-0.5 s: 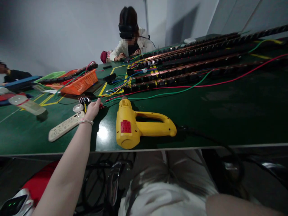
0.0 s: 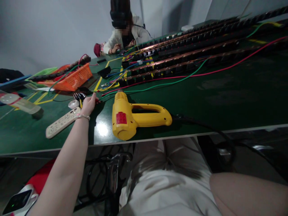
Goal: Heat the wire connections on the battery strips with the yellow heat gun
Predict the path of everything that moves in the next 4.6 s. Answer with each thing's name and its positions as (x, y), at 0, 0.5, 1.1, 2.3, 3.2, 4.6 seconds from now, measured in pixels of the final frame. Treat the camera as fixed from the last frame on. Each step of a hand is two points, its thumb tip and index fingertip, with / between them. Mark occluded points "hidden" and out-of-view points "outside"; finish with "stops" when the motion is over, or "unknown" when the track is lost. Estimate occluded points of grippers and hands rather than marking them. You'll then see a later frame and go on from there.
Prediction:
yellow heat gun: (133, 117) (134, 117) (118, 124) (127, 121) (144, 117) (115, 127)
long red wire: (198, 75) (201, 74) (200, 74) (204, 72) (199, 73) (197, 73)

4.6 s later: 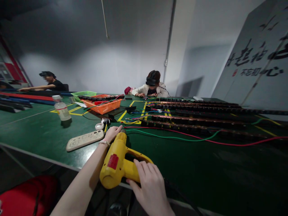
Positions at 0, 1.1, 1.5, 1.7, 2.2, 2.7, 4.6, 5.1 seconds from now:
yellow heat gun: (121, 163) (158, 166) (157, 164) (150, 161) (129, 159) (121, 162) (151, 167) (151, 167)
left hand: (123, 126)/(121, 134) (123, 126)/(119, 135) (122, 125)/(120, 135) (121, 124)/(121, 134) (120, 123)/(121, 134) (120, 122)/(122, 131) (127, 130)/(126, 131) (129, 131)/(127, 133)
right hand: (130, 179)/(134, 161) (168, 184)/(172, 168) (167, 182)/(171, 169) (159, 176)/(163, 163) (138, 172)/(140, 156) (130, 179)/(133, 159) unknown

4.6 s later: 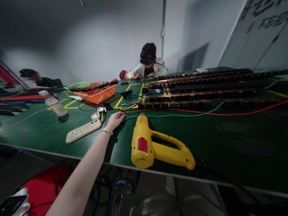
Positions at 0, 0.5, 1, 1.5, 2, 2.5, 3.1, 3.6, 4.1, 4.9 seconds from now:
yellow heat gun: (153, 147) (153, 147) (153, 147) (150, 146) (152, 144) (155, 143) (150, 142) (151, 142) (145, 144) (123, 147)
left hand: (124, 115)/(124, 117) (126, 116)/(125, 118) (131, 118)/(132, 117) (133, 118)/(131, 124) (125, 113)/(125, 110) (125, 115)/(125, 117) (122, 115)/(120, 123) (121, 116)/(120, 119) (117, 112)/(117, 120) (119, 113)/(117, 120)

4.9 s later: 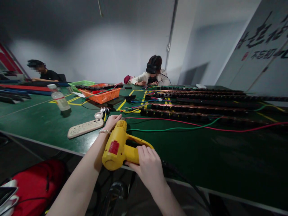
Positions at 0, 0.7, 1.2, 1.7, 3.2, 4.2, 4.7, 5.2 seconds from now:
yellow heat gun: (122, 149) (150, 148) (140, 147) (127, 148) (131, 152) (156, 151) (147, 148) (128, 149)
right hand: (127, 163)/(137, 153) (155, 158)/(164, 153) (146, 158)/(154, 156) (132, 161)/(142, 154) (133, 163)/(145, 157) (159, 164)/(169, 155) (149, 160)/(161, 157) (129, 162)/(142, 156)

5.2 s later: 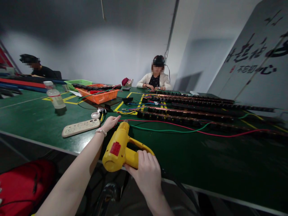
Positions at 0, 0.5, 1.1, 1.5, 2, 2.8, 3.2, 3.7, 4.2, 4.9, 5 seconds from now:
yellow heat gun: (123, 150) (127, 151) (147, 149) (140, 147) (123, 148) (140, 148) (151, 147) (138, 146) (121, 146) (137, 153) (142, 152)
left hand: (121, 116)/(116, 124) (120, 116)/(115, 125) (119, 116)/(116, 124) (119, 117)/(117, 124) (121, 119)/(119, 124) (120, 117)/(118, 123) (120, 117)/(119, 122) (121, 117)/(121, 121) (124, 119)/(122, 121) (120, 116)/(119, 120) (120, 116)/(119, 121)
right hand: (124, 162)/(137, 156) (130, 163)/(141, 155) (150, 160)/(160, 154) (143, 159)/(152, 156) (127, 160)/(135, 154) (143, 158)/(153, 156) (153, 158)/(165, 158) (141, 158)/(150, 157) (124, 159)/(134, 153) (141, 163)/(151, 159) (146, 161)/(155, 158)

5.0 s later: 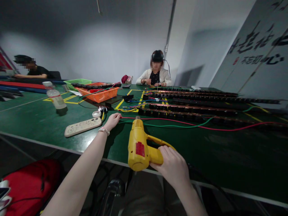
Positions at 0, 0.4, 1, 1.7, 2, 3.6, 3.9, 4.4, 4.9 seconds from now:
yellow heat gun: (145, 149) (153, 145) (128, 146) (123, 147) (134, 147) (121, 147) (123, 147) (141, 146) (155, 144)
right hand: (150, 158)/(158, 155) (156, 155)/(167, 154) (134, 158)/(142, 153) (128, 158)/(137, 153) (138, 157)/(147, 152) (125, 160)/(135, 151) (127, 159)/(137, 153) (144, 156)/(154, 153) (157, 155)/(169, 154)

